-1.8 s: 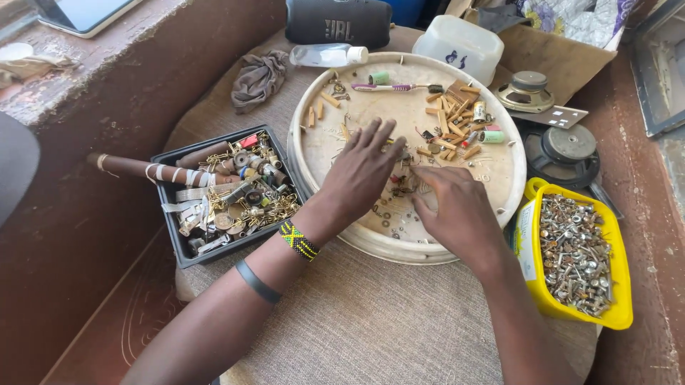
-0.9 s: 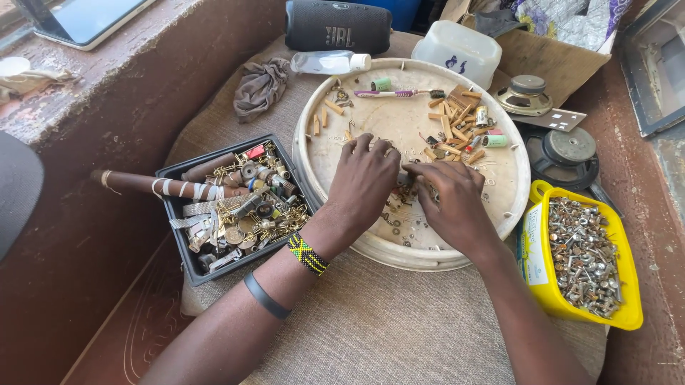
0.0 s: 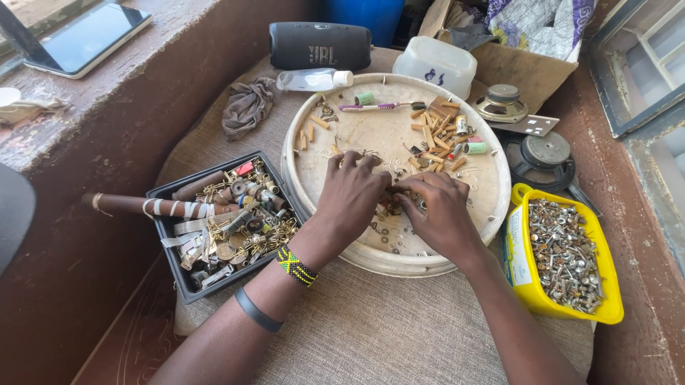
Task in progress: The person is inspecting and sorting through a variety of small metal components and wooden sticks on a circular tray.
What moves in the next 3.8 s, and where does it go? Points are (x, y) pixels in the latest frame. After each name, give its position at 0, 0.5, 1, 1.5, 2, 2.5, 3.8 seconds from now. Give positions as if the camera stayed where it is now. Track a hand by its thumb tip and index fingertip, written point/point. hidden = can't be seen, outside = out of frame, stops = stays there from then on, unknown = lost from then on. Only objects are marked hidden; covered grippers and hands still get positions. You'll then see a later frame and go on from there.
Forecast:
flat grey metal plate: hidden hidden (438, 148) (227, 225) (187, 228) stops
left hand: (375, 196)/(383, 184) (402, 179)/(408, 164) (389, 185)/(402, 148) (396, 200)/(406, 173) (390, 191)/(394, 176) (349, 194)/(353, 182) (348, 178)/(341, 154)
right hand: (396, 196)/(393, 187) (419, 178)/(415, 172) (443, 150)/(444, 136) (201, 227)/(190, 225) (305, 176)/(294, 168) (381, 213)/(383, 195) (397, 204)/(380, 192)

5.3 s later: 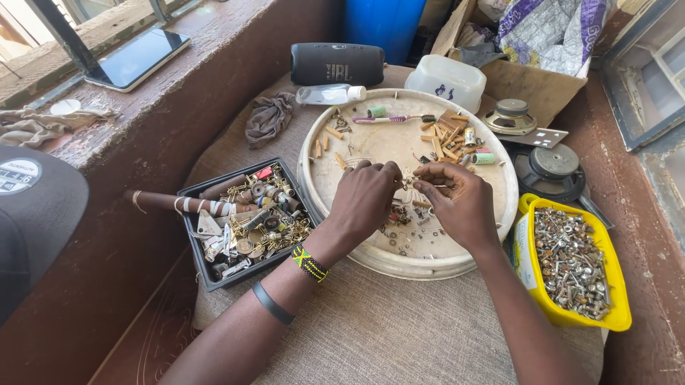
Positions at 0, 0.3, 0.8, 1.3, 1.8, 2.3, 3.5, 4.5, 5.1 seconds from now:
small brass wire component: (409, 181) (409, 174) (408, 179) (415, 163) (396, 170) (243, 193) hidden hidden hidden
tiny metal piece: hidden hidden hidden hidden hidden hidden hidden (399, 194) (427, 168)
left hand: (398, 185)/(393, 183) (398, 175)/(396, 172) (402, 178)/(398, 170) (386, 189)/(408, 177) (392, 197)/(402, 189) (403, 195)/(415, 188) (400, 163)/(404, 155) (394, 169)/(398, 164) (401, 172)/(400, 175)
right hand: (416, 183)/(417, 171) (423, 177)/(420, 167) (415, 177)/(419, 171) (420, 169)/(423, 154) (400, 178)/(403, 163) (255, 198)/(241, 195) (403, 206)/(397, 200) (404, 198)/(403, 192) (432, 171)/(433, 164)

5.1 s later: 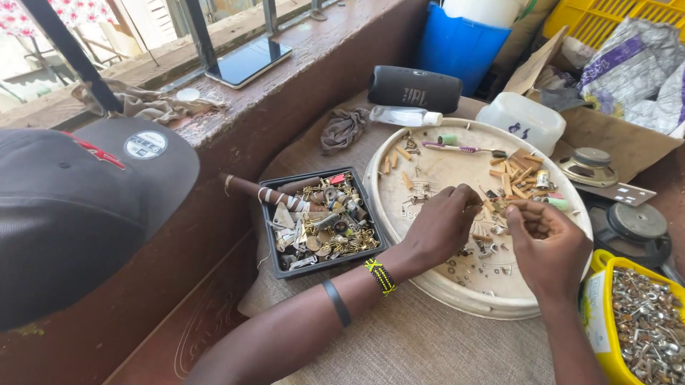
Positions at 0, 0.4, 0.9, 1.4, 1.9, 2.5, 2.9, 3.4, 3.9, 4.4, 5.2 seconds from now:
tiny metal piece: (507, 205) (458, 171) (352, 171) hidden hidden hidden hidden hidden hidden hidden hidden
small brass clip: hidden hidden hidden hidden hidden (483, 212) (488, 198) (327, 192) hidden hidden hidden
left hand: (479, 205)/(475, 208) (467, 211)/(465, 224) (458, 201)/(458, 204) (452, 195)/(454, 185) (474, 203)/(474, 178) (484, 205)/(479, 182) (475, 201)/(479, 193) (478, 247)/(481, 239) (471, 251)/(471, 244) (464, 247)/(468, 244) (463, 247)/(470, 240)
right hand: (512, 210)/(513, 203) (462, 176)/(462, 165) (362, 172)/(355, 172) (355, 169)/(346, 162) (506, 200)/(497, 188) (491, 216)/(489, 200) (502, 199)/(506, 191) (337, 193)/(329, 190) (455, 183)/(445, 171) (434, 156)/(404, 146) (433, 152)/(407, 147)

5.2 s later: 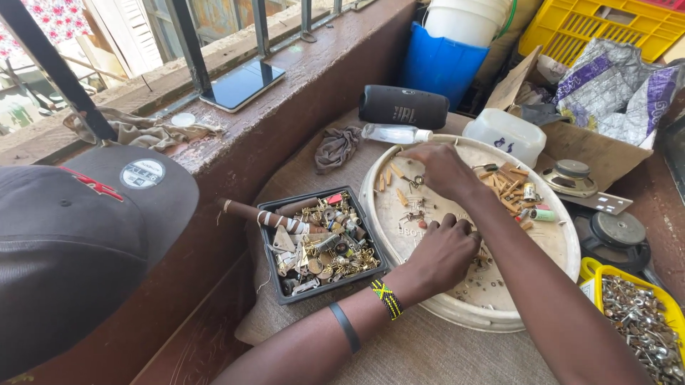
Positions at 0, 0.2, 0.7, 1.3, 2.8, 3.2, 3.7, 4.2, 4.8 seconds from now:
purple and white toothbrush: hidden hidden (449, 172) hidden (453, 173) (462, 174) stops
left hand: (462, 253)/(468, 246) (463, 256)/(465, 247) (464, 254)/(470, 247) (466, 250)/(472, 244) (464, 255)/(474, 249) (464, 257)/(475, 250) (473, 273)/(480, 261) (478, 272)/(480, 275) (425, 239)/(440, 216)
right hand: (428, 161)/(402, 156) (420, 160)/(397, 159) (451, 153)/(435, 148) (436, 163)/(413, 158) (443, 185)/(432, 176) (472, 182)/(457, 171) (447, 209)/(408, 197) (443, 226)/(411, 236) (464, 260)/(454, 231)

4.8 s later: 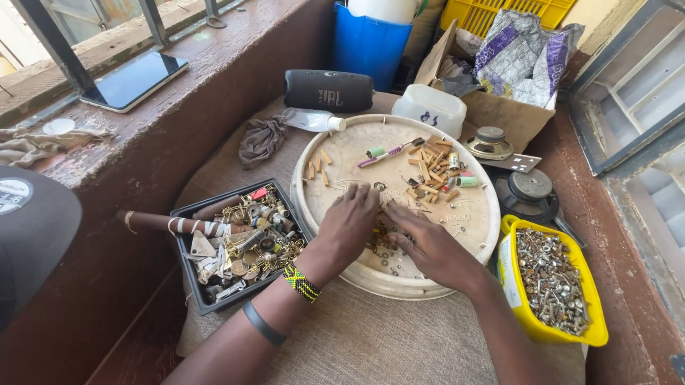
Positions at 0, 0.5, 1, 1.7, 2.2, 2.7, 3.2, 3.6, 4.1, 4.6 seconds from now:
small dark metal ring: (379, 186) hidden hidden (400, 192) (406, 185) (404, 182) (423, 183) (334, 180) (251, 190) hidden
left hand: (357, 223)/(370, 198) (360, 218)/(378, 190) (367, 210)/(377, 191) (371, 209)/(386, 185) (396, 184)/(394, 180) (396, 176)/(401, 174) (388, 177)/(397, 165) (400, 224)/(404, 216) (405, 219)/(404, 217) (370, 213)/(373, 197)
right hand: (390, 238)/(381, 211) (411, 231)/(399, 221) (393, 197)/(383, 185) (401, 196)/(405, 186) (414, 182)/(410, 176) (420, 184)/(413, 176) (432, 179)/(425, 168) (336, 183)/(336, 168) (260, 194)/(253, 190) (360, 158)/(357, 146)

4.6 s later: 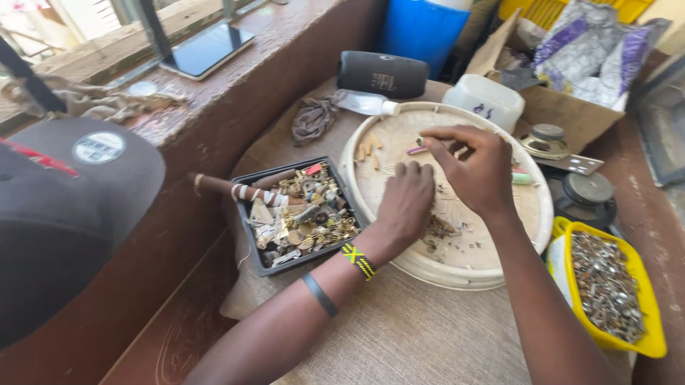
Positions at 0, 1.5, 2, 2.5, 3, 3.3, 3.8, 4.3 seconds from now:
small dark metal component: hidden (456, 182) (459, 179) (461, 177) (469, 176) (465, 175) (551, 197) hidden
left hand: (419, 199)/(424, 183) (449, 185)/(455, 178) (453, 182)/(456, 176) (456, 169)/(449, 168) (453, 181)/(454, 176) (454, 182)/(454, 178) (458, 185)/(450, 188) (470, 193)/(469, 189)
right hand: (423, 141)/(421, 128) (462, 186)/(460, 179) (469, 194)/(461, 175) (471, 181)/(470, 170) (481, 174)/(484, 163) (475, 173)/(476, 166) (555, 198)/(564, 191) (653, 280)/(660, 270)

